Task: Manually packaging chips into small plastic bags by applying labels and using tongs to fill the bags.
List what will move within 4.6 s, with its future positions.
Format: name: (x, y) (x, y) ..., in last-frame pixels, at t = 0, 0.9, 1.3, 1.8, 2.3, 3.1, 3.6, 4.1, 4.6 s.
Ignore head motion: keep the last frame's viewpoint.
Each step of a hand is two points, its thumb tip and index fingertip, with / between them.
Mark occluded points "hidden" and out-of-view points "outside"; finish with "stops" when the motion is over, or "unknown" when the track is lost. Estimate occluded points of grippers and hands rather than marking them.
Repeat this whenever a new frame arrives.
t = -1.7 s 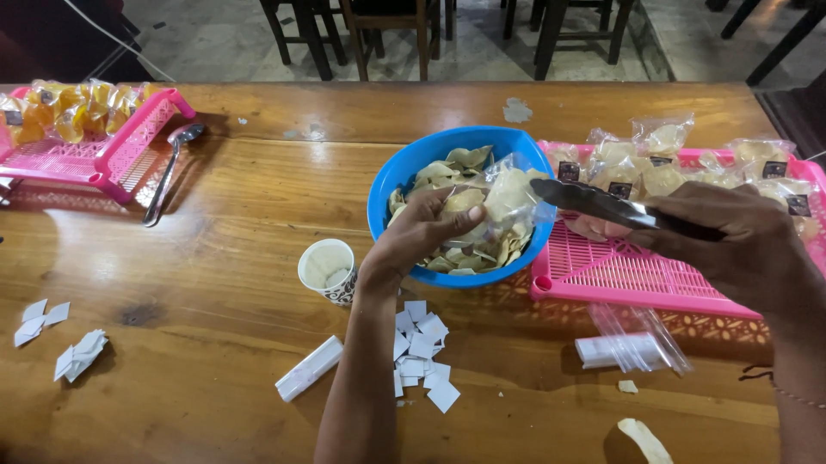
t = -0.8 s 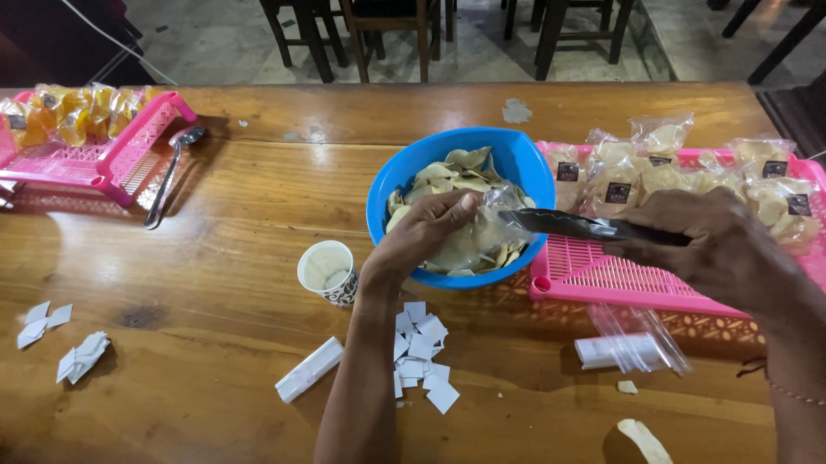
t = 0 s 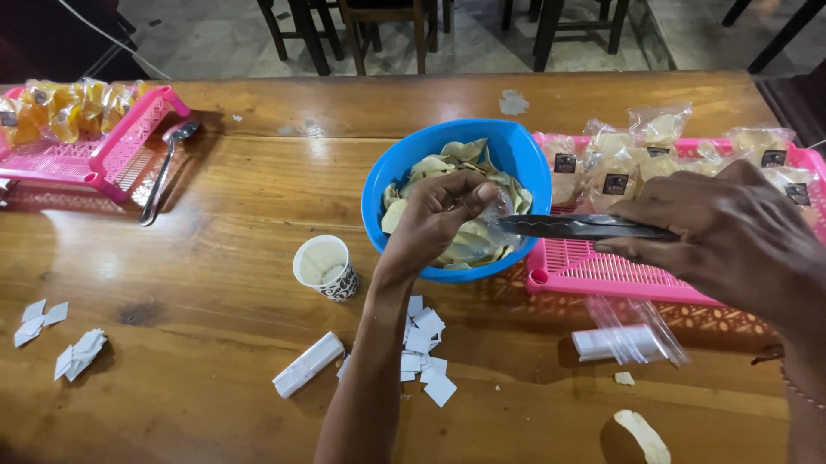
metal tongs: (600, 228) (582, 223) (607, 198) (623, 182) (579, 190) (579, 168) (564, 170) (605, 172) (634, 169)
clear plastic bag of chips: (480, 228) (483, 229) (471, 209) (481, 197) (503, 224) (501, 210) (505, 215) (506, 222) (536, 235)
left hand: (497, 191)/(505, 205) (503, 195)/(508, 202) (463, 158)/(484, 167) (462, 153)/(484, 153) (510, 180)/(516, 193) (478, 212)/(480, 167) (477, 207)/(483, 190) (515, 258)/(500, 158) (522, 258)/(544, 212)
right hand: (640, 240)/(600, 217) (601, 253)/(584, 207) (627, 242)/(633, 175) (608, 201)/(579, 223) (534, 211)/(537, 220) (530, 203)/(532, 187) (529, 212)/(529, 191) (562, 198)/(549, 192) (576, 203)/(562, 190)

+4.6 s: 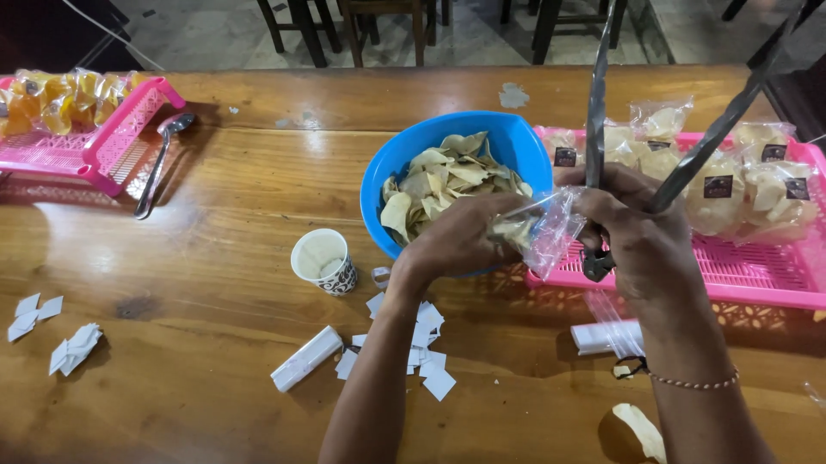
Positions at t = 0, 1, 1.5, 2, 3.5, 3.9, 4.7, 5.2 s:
metal tongs: (635, 161) (603, 156) (643, 179) (564, 179) (586, 181) (579, 177) (582, 169) (671, 150)
clear plastic bag of chips: (536, 228) (511, 183) (527, 200) (513, 207) (437, 143) (454, 147) (452, 149) (473, 156)
pale round chip: hidden hidden hidden hidden hidden hidden (490, 155) (556, 105)
left hand: (522, 251)/(544, 205) (490, 206)/(491, 167) (521, 215)/(503, 209) (536, 228)/(535, 208) (425, 145)/(475, 160) (445, 146)/(483, 162) (460, 162)/(481, 169) (474, 177)/(452, 164)
right hand: (576, 196)/(562, 183) (551, 192)/(561, 199) (586, 198)/(578, 213) (559, 211)/(559, 183) (557, 198)/(583, 170) (543, 201)/(554, 167) (552, 182)/(599, 191) (666, 170)/(704, 196)

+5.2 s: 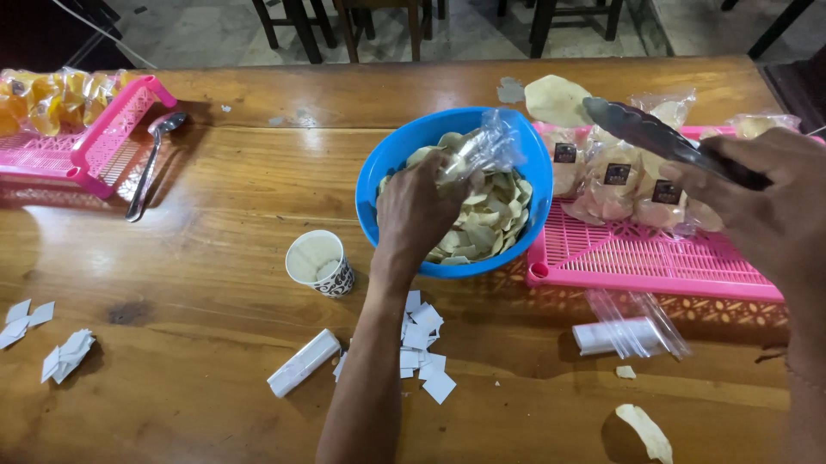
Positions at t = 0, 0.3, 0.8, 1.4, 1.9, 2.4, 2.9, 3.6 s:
metal tongs: (678, 146) (644, 167) (621, 188) (634, 190) (624, 199) (625, 208) (651, 175) (546, 126)
clear plastic bag of chips: (472, 155) (468, 156) (490, 180) (488, 211) (494, 217) (495, 215) (492, 194) (501, 192)
pale round chip: (558, 101) (528, 132) (499, 179) hidden hidden hidden hidden hidden
left hand: (475, 176)/(451, 163) (471, 174)/(447, 160) (506, 208)/(478, 174) (477, 185)/(473, 236) (492, 204)/(502, 236) (508, 248)/(520, 199) (510, 225)/(503, 182) (528, 232)/(520, 177)
right hand: (672, 167)/(711, 193) (668, 194)/(687, 162) (636, 220)/(656, 171) (660, 217)/(663, 175) (657, 197)/(612, 201) (655, 237)/(607, 201) (656, 222)/(684, 172) (532, 165)/(557, 197)

